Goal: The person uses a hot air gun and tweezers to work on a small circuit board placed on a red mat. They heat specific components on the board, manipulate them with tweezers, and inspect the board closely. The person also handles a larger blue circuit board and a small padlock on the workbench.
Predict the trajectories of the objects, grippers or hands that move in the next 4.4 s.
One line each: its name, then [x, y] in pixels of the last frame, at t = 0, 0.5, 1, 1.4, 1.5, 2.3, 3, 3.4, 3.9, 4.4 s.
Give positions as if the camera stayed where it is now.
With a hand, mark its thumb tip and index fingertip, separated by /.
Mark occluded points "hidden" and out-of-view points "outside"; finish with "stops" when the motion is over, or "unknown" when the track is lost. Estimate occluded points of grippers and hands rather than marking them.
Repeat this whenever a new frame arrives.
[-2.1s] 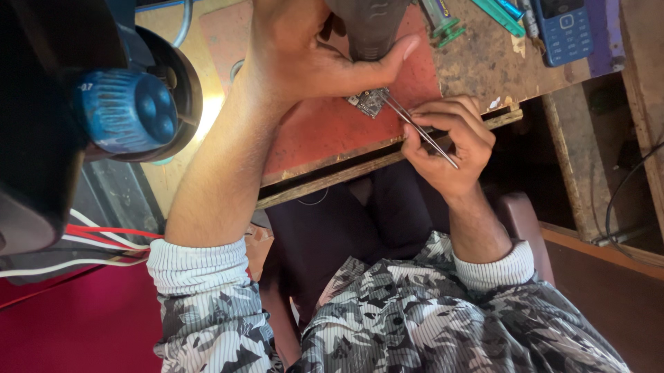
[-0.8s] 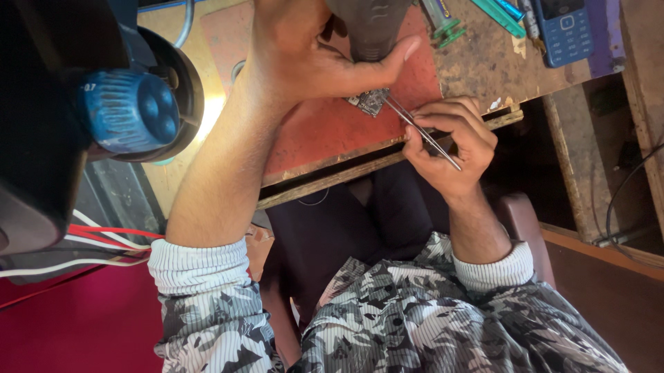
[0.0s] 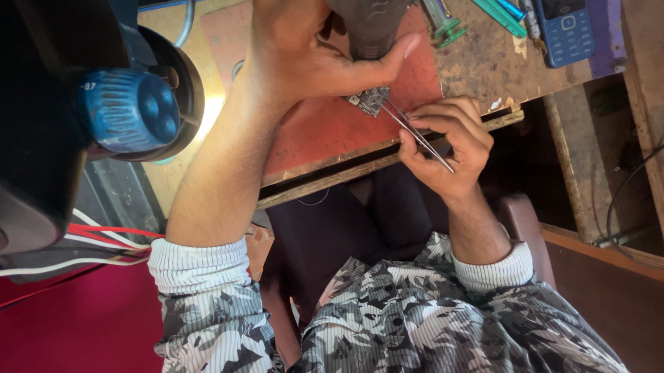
metal tweezers: [417, 136] [418, 135] [417, 134] [417, 135] [418, 135] [432, 114] stops
right hand: [401, 128]/[416, 121] [402, 126]/[416, 120] [402, 126]/[416, 120] [401, 125]/[414, 120] [401, 125]/[415, 120] [417, 113]/[428, 100] stops

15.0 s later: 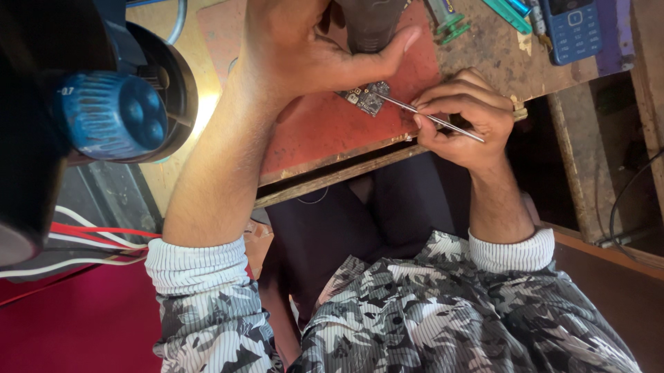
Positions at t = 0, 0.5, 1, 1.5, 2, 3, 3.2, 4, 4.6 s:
left hand: [397, 36]/[355, 7] [395, 47]/[359, 13] [392, 43]/[357, 11] [397, 45]/[361, 8] [397, 50]/[362, 11] [397, 41]/[361, 8] stops

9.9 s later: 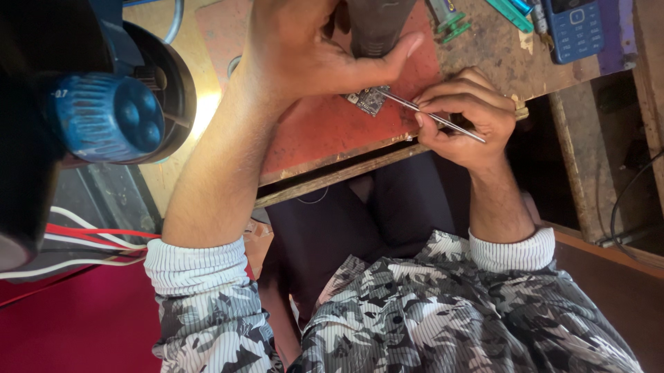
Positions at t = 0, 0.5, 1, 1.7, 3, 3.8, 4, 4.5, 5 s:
black hot air gun: [377, 23] [378, 23] [379, 23] [375, 21] [377, 23] [374, 25] [376, 24] [358, 13] hidden
left hand: [398, 42]/[361, 11] [399, 43]/[363, 6] [401, 42]/[365, 6] [399, 35]/[355, 8] [402, 38]/[358, 10] [396, 46]/[358, 16] [396, 46]/[361, 19] [405, 16]/[351, 1] unknown

